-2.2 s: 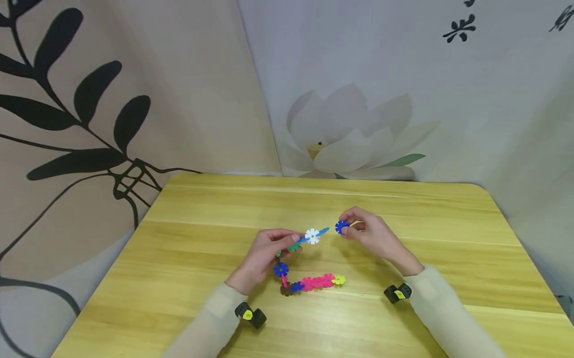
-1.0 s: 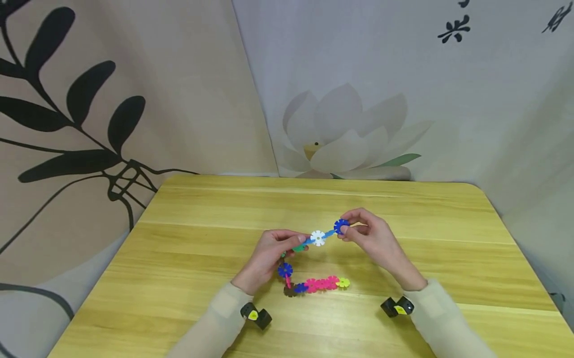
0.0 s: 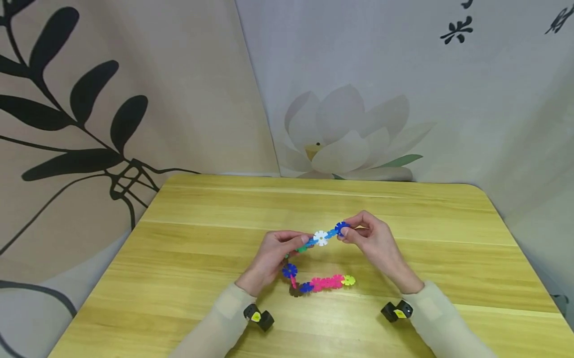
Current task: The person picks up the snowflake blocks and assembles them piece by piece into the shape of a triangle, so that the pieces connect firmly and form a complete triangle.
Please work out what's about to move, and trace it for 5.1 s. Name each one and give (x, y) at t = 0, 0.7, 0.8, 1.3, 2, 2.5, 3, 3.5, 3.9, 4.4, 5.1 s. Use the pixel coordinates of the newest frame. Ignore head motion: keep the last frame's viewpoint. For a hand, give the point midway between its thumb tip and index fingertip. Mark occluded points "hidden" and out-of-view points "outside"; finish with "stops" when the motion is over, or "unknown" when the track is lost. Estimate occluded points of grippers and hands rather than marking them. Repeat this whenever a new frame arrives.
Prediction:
dark blue snowflake block: (342, 230) (340, 230) (341, 230) (341, 230) (339, 231) (338, 232) (337, 232) (332, 229) stops
right hand: (338, 229) (335, 228) (335, 228) (336, 228) (335, 229) (335, 231) (337, 227) (343, 254) (340, 272) (337, 284) (335, 281)

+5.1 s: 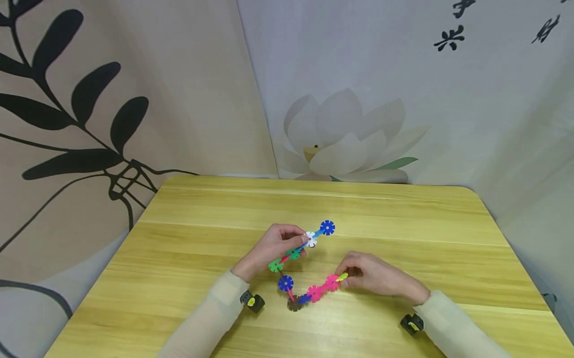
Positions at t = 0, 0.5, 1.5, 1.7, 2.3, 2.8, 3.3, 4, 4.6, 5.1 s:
dark blue snowflake block: (327, 228) (319, 222) (314, 223) (318, 225) (317, 227) (313, 227) (312, 229) (314, 230) stops
multicolored snowflake block chain: (294, 254) (293, 254) (296, 259) (298, 261) (299, 263) (297, 265) (297, 267) stops
right hand: (332, 281) (334, 264) (329, 245) (327, 247) (326, 247) (325, 245) (322, 242) (319, 245) stops

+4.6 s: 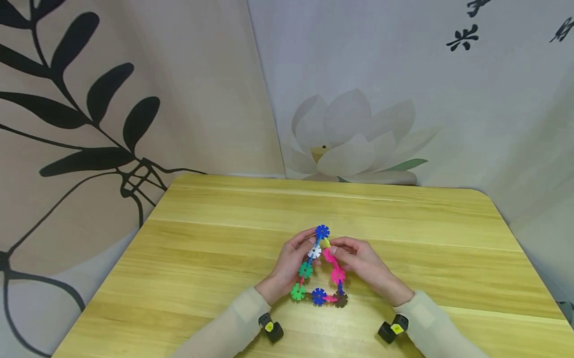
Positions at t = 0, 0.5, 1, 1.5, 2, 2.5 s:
left hand: (311, 234) (312, 231) (315, 228) (316, 228) (316, 230) (317, 223)

